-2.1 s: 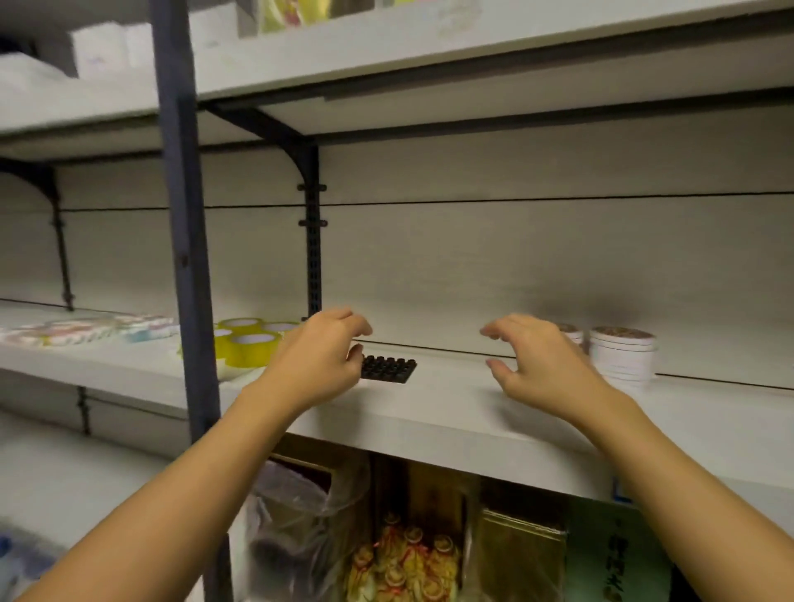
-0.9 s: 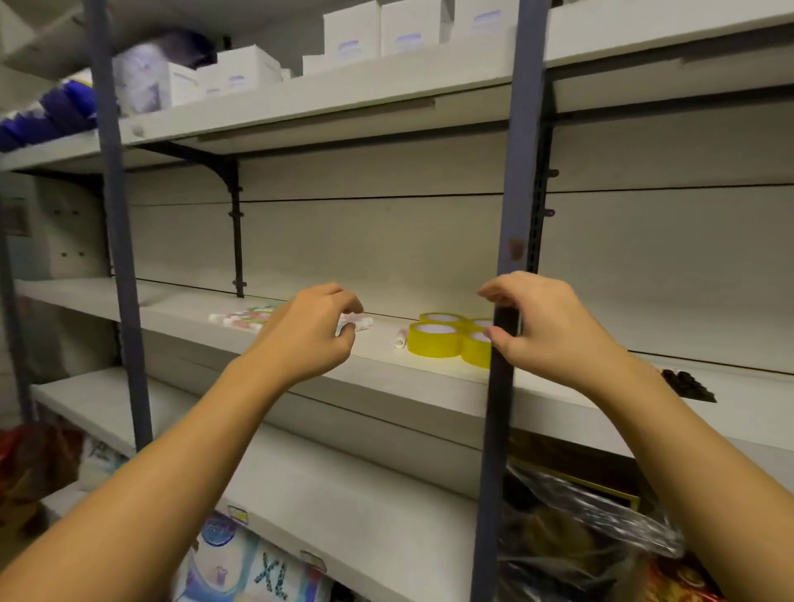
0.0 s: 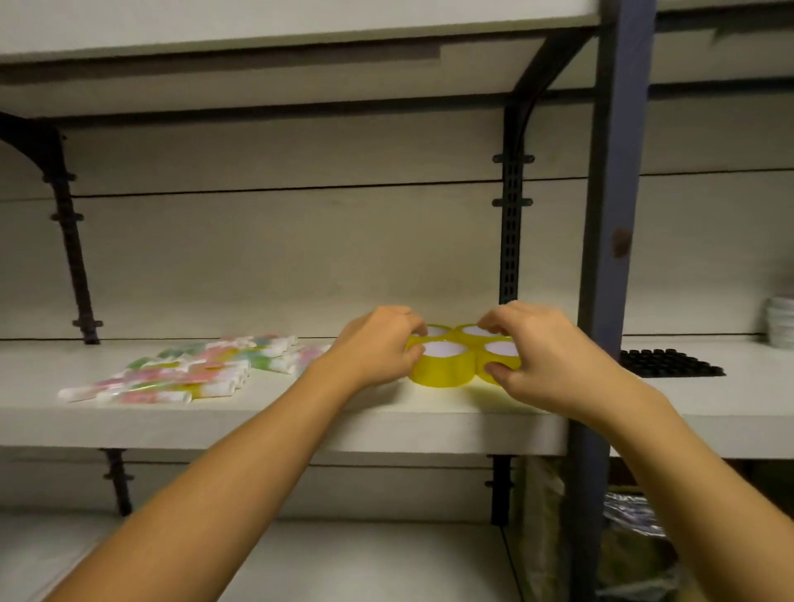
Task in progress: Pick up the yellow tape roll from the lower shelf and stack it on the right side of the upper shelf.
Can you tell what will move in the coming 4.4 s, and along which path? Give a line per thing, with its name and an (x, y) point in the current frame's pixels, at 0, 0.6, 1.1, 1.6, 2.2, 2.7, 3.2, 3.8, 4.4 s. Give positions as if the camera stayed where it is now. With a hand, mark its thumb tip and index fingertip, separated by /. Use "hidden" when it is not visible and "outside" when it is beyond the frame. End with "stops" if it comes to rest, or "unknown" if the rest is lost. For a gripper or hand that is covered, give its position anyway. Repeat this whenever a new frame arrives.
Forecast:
yellow tape roll: (442, 364) (449, 362) (353, 309) (315, 336) (440, 385) (757, 416) outside outside outside
yellow tape roll: (496, 360) (496, 360) (491, 360) (474, 328) (653, 379) outside outside outside outside
left hand: (420, 348)/(417, 340) (439, 374)/(441, 360) (339, 330)/(337, 312) (301, 356)/(301, 338) (426, 412)/(429, 385) (731, 455)/(746, 414) outside outside outside
right hand: (481, 363)/(476, 323) (483, 379)/(482, 340) (489, 372)/(493, 355) (475, 359)/(467, 333) (656, 456)/(643, 383) outside outside outside outside

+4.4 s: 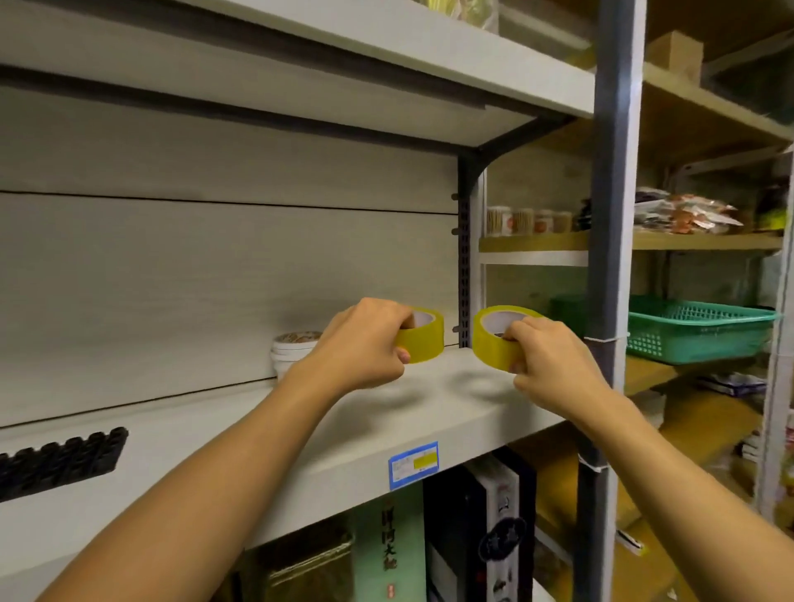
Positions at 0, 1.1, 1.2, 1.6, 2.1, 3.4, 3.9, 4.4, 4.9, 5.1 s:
yellow tape roll: (419, 334) (431, 359) (432, 358) (431, 357) (424, 357) stops
yellow tape roll: (505, 338) (468, 332) (468, 335) (468, 349) stops
left hand: (401, 351)/(407, 333) (425, 371)/(431, 362) (427, 369)/(434, 362) (429, 357)/(429, 346) (383, 339)/(378, 332) unknown
right hand: (517, 367)/(507, 340) (486, 344)/(475, 343) (485, 343)/(476, 344) (481, 358)/(474, 357) (474, 338)/(461, 320) outside outside outside unknown

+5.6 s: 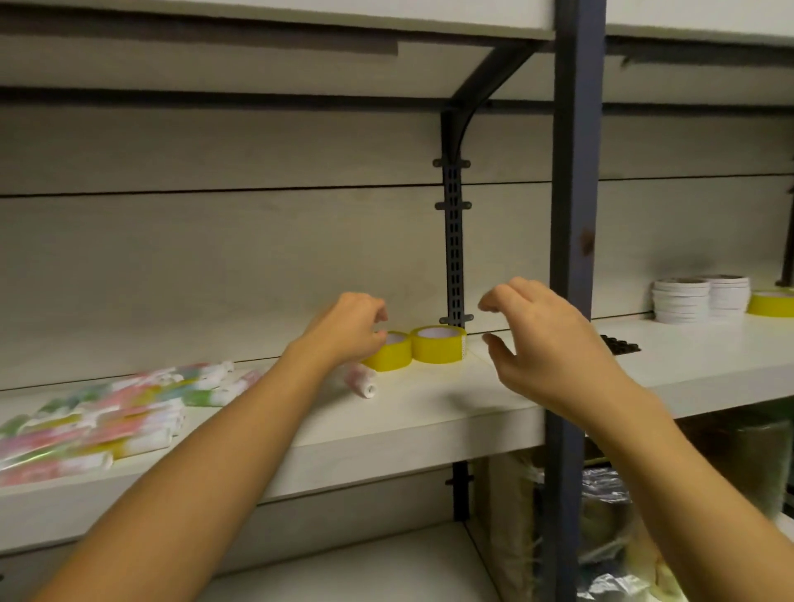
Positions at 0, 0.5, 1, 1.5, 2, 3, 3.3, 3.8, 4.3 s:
yellow tape roll: (390, 351) (401, 352) (361, 320) (316, 334) (277, 386) outside outside outside outside
yellow tape roll: (438, 344) (438, 344) (427, 346) (410, 321) (439, 345) outside outside outside outside
left hand: (383, 335)/(379, 322) (393, 353)/(387, 350) (348, 319)/(341, 321) (290, 351)/(295, 339) (231, 414)/(238, 393) outside outside outside outside
right hand: (487, 335)/(480, 305) (472, 354)/(467, 331) (428, 335)/(429, 328) (429, 333)/(418, 333) (457, 400)/(435, 356) outside outside outside outside

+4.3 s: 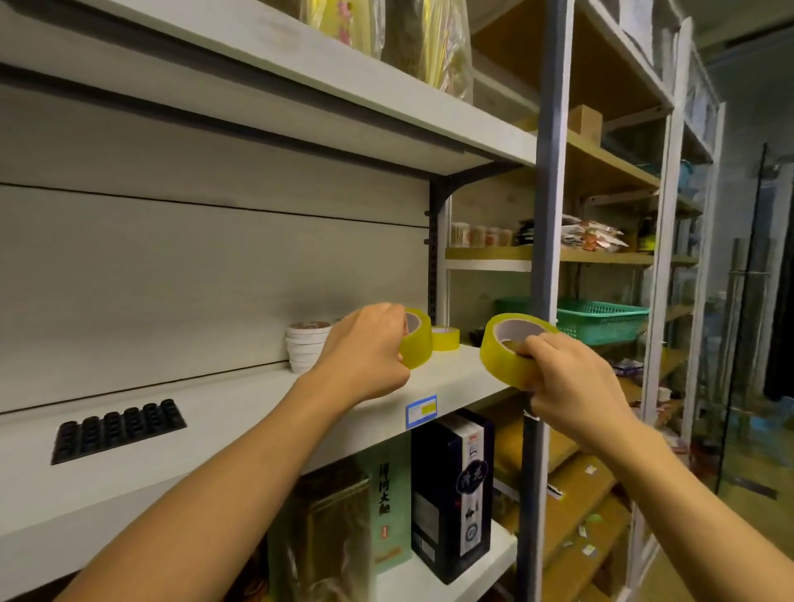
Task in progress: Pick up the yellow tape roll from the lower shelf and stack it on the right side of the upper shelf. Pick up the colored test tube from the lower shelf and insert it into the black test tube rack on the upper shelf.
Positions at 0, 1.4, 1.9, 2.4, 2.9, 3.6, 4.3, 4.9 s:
yellow tape roll: (414, 338) (422, 321) (421, 324) (421, 324) (427, 322) (427, 322) hidden hidden
yellow tape roll: (516, 350) (447, 309) (443, 315) (441, 320) (451, 319) (451, 319) hidden hidden
left hand: (395, 354)/(402, 333) (408, 326)/(411, 318) (405, 329)/(410, 321) (407, 328)/(410, 320) (417, 319)/(416, 302) (316, 394)/(295, 364) unknown
right hand: (529, 391)/(518, 357) (447, 320)/(443, 305) (451, 320)/(437, 307) (448, 326)/(437, 317) (452, 323)/(445, 310) (393, 364)/(373, 333) outside unknown

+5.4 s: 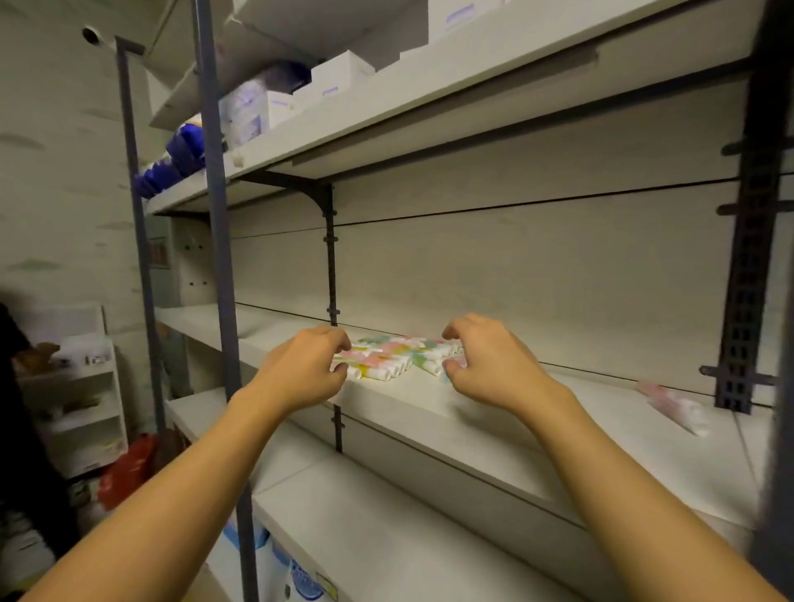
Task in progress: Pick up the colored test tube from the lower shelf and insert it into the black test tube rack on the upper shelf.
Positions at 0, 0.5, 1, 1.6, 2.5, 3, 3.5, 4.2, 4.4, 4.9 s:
pink test tube with white cap: hidden (354, 363) (354, 363) (369, 364) (340, 331) (349, 340) (362, 345) (452, 365) (527, 410) outside
pink test tube: hidden (339, 368) (339, 368) (339, 368) (335, 367) (342, 370) (346, 370) (401, 386) (495, 463) hidden
left hand: (347, 361)/(350, 344) (319, 337)/(329, 326) (299, 341)/(310, 335) (311, 354)/(312, 355) (287, 318)/(290, 304) (295, 322)/(301, 311) (302, 330)/(307, 317) (360, 344)/(357, 329) (417, 387)/(415, 363) outside
right hand: (448, 359)/(447, 336) (394, 350)/(398, 331) (354, 348)/(361, 333) (348, 356)/(350, 344) (336, 365)/(342, 369) (343, 365)/(347, 364) (348, 367)/(353, 368) (392, 382)/(408, 387) (479, 460)/(502, 461) unknown

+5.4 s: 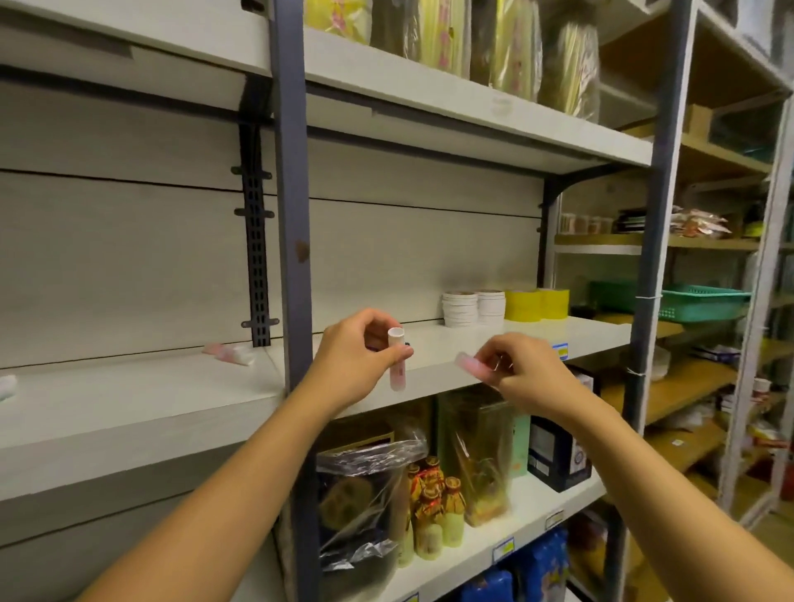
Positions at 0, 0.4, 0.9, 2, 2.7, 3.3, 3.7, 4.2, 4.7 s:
pink test tube with white cap: (397, 359) (403, 319) (374, 291) (339, 328) (332, 307) (344, 326) (353, 324) stops
pink test tube: (478, 367) (454, 322) (420, 310) (387, 307) (373, 298) (372, 305) (374, 304) (373, 305) (368, 319)
left hand: (411, 344)/(401, 326) (412, 307)/(399, 299) (378, 286)/(363, 282) (346, 340)/(334, 331) (332, 301)/(331, 298) (337, 318)/(345, 318) (348, 320)/(356, 317) (358, 320)/(350, 310) (360, 340)/(352, 326)
right hand: (465, 366)/(476, 367) (441, 313)/(450, 323) (408, 304)/(414, 309) (376, 301)/(383, 309) (361, 289)/(368, 298) (361, 295)/(367, 305) (364, 295)/(370, 304) (367, 306)/(372, 301) (366, 324)/(369, 313)

